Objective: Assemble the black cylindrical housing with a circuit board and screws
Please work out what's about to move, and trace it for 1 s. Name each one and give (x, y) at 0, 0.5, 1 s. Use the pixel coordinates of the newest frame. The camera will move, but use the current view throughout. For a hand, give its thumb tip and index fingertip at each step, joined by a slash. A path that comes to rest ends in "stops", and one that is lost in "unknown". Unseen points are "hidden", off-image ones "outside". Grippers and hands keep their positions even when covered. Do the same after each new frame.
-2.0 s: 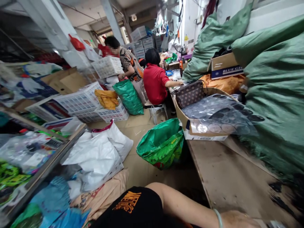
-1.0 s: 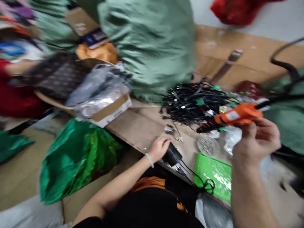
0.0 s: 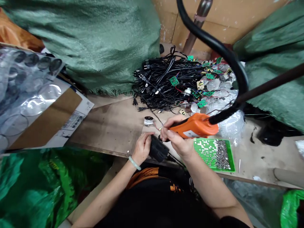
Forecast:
orange electric screwdriver: (191, 128) (178, 130) (170, 131)
right hand: (165, 133)/(166, 125) (154, 133)/(157, 130) (146, 134)/(153, 134)

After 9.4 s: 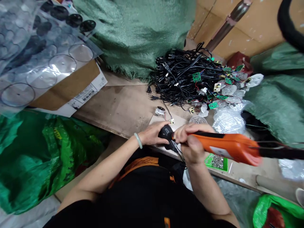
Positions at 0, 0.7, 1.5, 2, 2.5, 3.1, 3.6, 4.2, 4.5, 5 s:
orange electric screwdriver: (221, 146) (276, 168) (277, 167) (240, 143) (223, 136) (267, 154) (270, 158) (260, 158) (249, 153) (248, 155)
black cylindrical housing with power cord: (167, 136) (176, 133) (171, 136) (173, 139) (173, 138) (176, 138) (174, 138) (169, 138) (166, 140) (165, 141)
left hand: (168, 142)/(172, 123) (166, 142)/(180, 131) (168, 146)/(173, 126) (168, 150)/(170, 134) (168, 148)/(168, 134) (177, 138)/(177, 137) (175, 138)/(175, 138) (168, 145)/(164, 127) (164, 149)/(161, 134) (161, 149)/(158, 134)
right hand: (194, 136)/(194, 133) (245, 151)/(244, 149) (246, 151)/(241, 147) (212, 134)/(211, 129) (200, 129)/(198, 126) (229, 143)/(226, 139) (230, 146)/(224, 142) (221, 145)/(219, 140) (226, 145)/(219, 140) (220, 151)/(217, 142)

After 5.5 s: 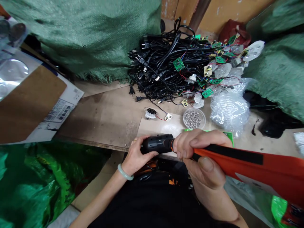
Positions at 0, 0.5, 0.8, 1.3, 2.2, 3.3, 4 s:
orange electric screwdriver: (242, 165) (241, 149) (255, 149) (289, 164) (247, 147) (203, 132) (199, 120)
black cylindrical housing with power cord: (157, 144) (159, 144) (159, 146) (158, 146) (163, 145) stops
left hand: (154, 151)/(149, 137) (154, 152)/(150, 137) (155, 154)/(153, 139) (154, 151)/(150, 138) (162, 152)/(161, 137) (164, 152)/(163, 137) (163, 149)/(160, 135)
right hand: (200, 161)/(197, 147) (219, 145)/(212, 135) (235, 148)/(228, 137) (246, 155)/(243, 143) (216, 142)/(210, 137) (173, 130)/(178, 131) (184, 123)/(185, 117)

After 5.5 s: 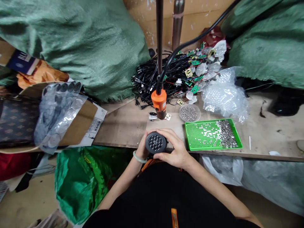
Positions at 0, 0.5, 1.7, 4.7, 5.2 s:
black cylindrical housing with power cord: (156, 144) (154, 143) (126, 139) hidden hidden
left hand: (144, 130)/(159, 133) (143, 130)/(156, 131) (105, 123)/(119, 124) unknown
right hand: (153, 160)/(156, 131) (158, 146)/(157, 127) unknown

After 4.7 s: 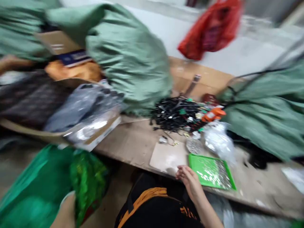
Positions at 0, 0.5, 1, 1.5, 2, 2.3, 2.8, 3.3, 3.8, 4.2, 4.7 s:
small circuit board with wired motor: (175, 142) (175, 142) (175, 142) (175, 142) (171, 146) (168, 148) (167, 148) (164, 149) stops
black housing half shell: hidden hidden hidden hidden (291, 169) (282, 167) (200, 156) (192, 164) (225, 165) stops
right hand: (184, 168)/(179, 169) (190, 167)/(184, 168) (190, 161)/(184, 162) (225, 163)/(216, 165) (256, 166)/(259, 166) (267, 169)/(261, 170) (180, 171)/(181, 168) (225, 145)/(222, 143) (221, 143)/(224, 142) (225, 143)/(225, 143) (223, 142)/(224, 141)

